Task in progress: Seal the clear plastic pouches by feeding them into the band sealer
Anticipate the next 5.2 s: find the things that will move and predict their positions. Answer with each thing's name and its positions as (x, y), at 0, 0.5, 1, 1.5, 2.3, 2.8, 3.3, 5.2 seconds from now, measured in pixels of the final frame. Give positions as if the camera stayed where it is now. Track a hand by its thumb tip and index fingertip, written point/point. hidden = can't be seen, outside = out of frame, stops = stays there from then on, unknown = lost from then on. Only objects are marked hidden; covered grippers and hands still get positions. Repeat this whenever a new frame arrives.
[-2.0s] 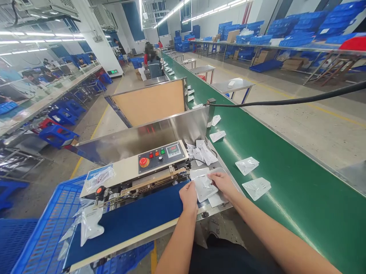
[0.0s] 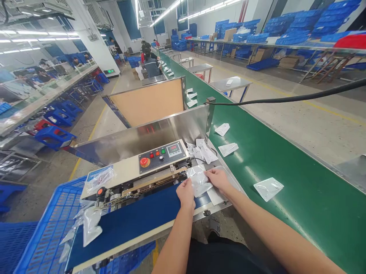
clear plastic pouch: (198, 180) (176, 190) (148, 198) (148, 198) (148, 198) hidden hidden hidden
clear plastic pouch: (268, 188) (268, 188) (242, 189) (217, 189) (198, 179) (175, 189) (147, 200) hidden
clear plastic pouch: (228, 149) (228, 149) (228, 149) (228, 149) (228, 149) (228, 149) (251, 170) (153, 199)
left hand: (190, 176)/(191, 179) (167, 189)/(166, 189) (154, 203)/(155, 202) (209, 189)/(209, 184) (191, 176)/(192, 178) (166, 191)/(165, 191) (160, 207)/(160, 205) (140, 219)/(141, 218)
right hand: (204, 172)/(208, 178) (200, 173)/(199, 177) unknown

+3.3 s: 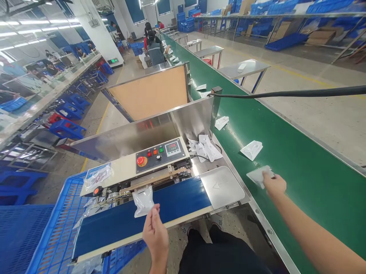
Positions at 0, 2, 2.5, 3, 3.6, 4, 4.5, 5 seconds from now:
clear plastic pouch: (259, 176) (150, 199) (150, 199) (150, 199) hidden hidden hidden hidden
clear plastic pouch: (252, 150) hidden (237, 160) (197, 192) (190, 183) (170, 194) stops
clear plastic pouch: (210, 149) (210, 149) (210, 149) (210, 149) (210, 149) (210, 149) (205, 149) (208, 189)
left hand: (155, 209)/(157, 206) (136, 220)/(137, 218) (187, 199)/(188, 195) (193, 189)/(198, 189) (184, 179)/(188, 185) (157, 197)/(156, 195) (165, 206)/(167, 203) (201, 186)/(201, 183)

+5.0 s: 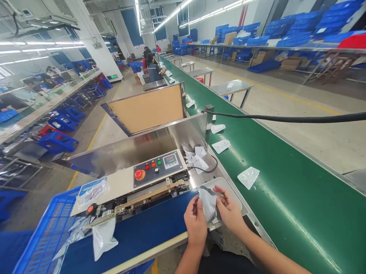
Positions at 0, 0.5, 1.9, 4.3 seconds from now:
clear plastic pouch: (208, 202) (207, 206) (138, 219) hidden
clear plastic pouch: (248, 177) (248, 177) (268, 185) (134, 223)
clear plastic pouch: (221, 145) (221, 145) (221, 145) (252, 169)
left hand: (200, 199)/(200, 196) (203, 201)/(207, 207) (157, 218)/(161, 215) (176, 221)/(175, 217)
right hand: (214, 196)/(211, 194) (211, 198)/(213, 202) (269, 184)/(270, 186) (252, 174)/(253, 175)

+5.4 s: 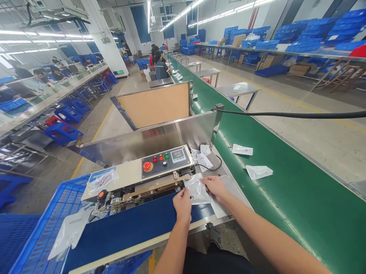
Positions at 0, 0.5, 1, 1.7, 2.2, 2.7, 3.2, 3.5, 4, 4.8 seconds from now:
clear plastic pouch: (197, 190) (178, 185) (178, 185) (178, 185) (178, 185) hidden hidden hidden hidden hidden
clear plastic pouch: (259, 172) (259, 172) (261, 168) (223, 187) (198, 186) (176, 193) (176, 193) (176, 193) (176, 193) hidden
clear plastic pouch: (242, 150) (242, 150) (242, 150) (242, 150) (242, 150) (242, 150) (265, 175) (252, 163) (229, 214) (220, 197)
left hand: (189, 186)/(190, 189) (153, 205)/(151, 203) (165, 216)/(162, 217) (204, 192)/(205, 195) (190, 184)/(189, 186) (159, 203)/(156, 202) (151, 228)/(149, 226) (181, 207)/(180, 204) (211, 203)/(214, 203) (209, 193)/(209, 192)
right hand: (198, 178)/(204, 183) (233, 169)/(233, 172) (264, 170)/(265, 177) (217, 190)/(219, 197) (201, 179)/(204, 183) (231, 170)/(232, 175) (267, 168)/(267, 173) (254, 171)/(254, 171) (218, 199)/(215, 197) (218, 190)/(215, 194)

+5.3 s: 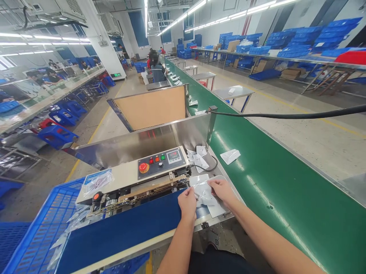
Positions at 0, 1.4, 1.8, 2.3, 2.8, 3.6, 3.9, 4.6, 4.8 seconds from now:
clear plastic pouch: (202, 190) (130, 212) (130, 212) (130, 212) hidden hidden hidden hidden hidden
clear plastic pouch: (230, 156) hidden (203, 180) (187, 186) (151, 201) (107, 207) (107, 207) (107, 207) hidden
clear plastic pouch: (201, 162) (201, 162) (201, 162) (201, 162) (201, 162) (199, 183) (205, 195) (186, 193) (175, 199)
left hand: (194, 184)/(195, 188) (162, 220)/(162, 220) (200, 187)/(203, 191) (186, 185)/(188, 195) (157, 202)/(159, 204) (192, 193)/(191, 188) (200, 191)/(203, 201) (180, 186)/(180, 191) (166, 193)/(167, 196)

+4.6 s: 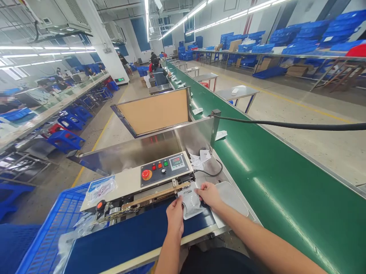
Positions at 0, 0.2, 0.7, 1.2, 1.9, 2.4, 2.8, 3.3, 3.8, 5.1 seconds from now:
clear plastic pouch: (190, 201) (179, 208) (149, 218) (149, 218) (149, 218) hidden hidden hidden hidden hidden
clear plastic pouch: (205, 155) (205, 155) (204, 156) (205, 168) (208, 199) (209, 204) (200, 197) (173, 209) (142, 221) hidden
clear plastic pouch: (197, 162) (197, 162) (197, 162) (197, 162) (197, 162) (197, 162) (197, 162) (197, 162) (196, 166) (201, 197)
left hand: (184, 194)/(184, 198) (170, 201)/(171, 203) (144, 237)/(147, 237) (177, 211)/(180, 210) (206, 197)/(209, 196) (201, 196)/(205, 204) (195, 190)/(197, 196) (163, 209)/(165, 209) (141, 235)/(144, 233) (196, 191)/(197, 195)
right hand: (193, 188)/(202, 190) (197, 183)/(203, 187) (206, 154)/(208, 155) unknown

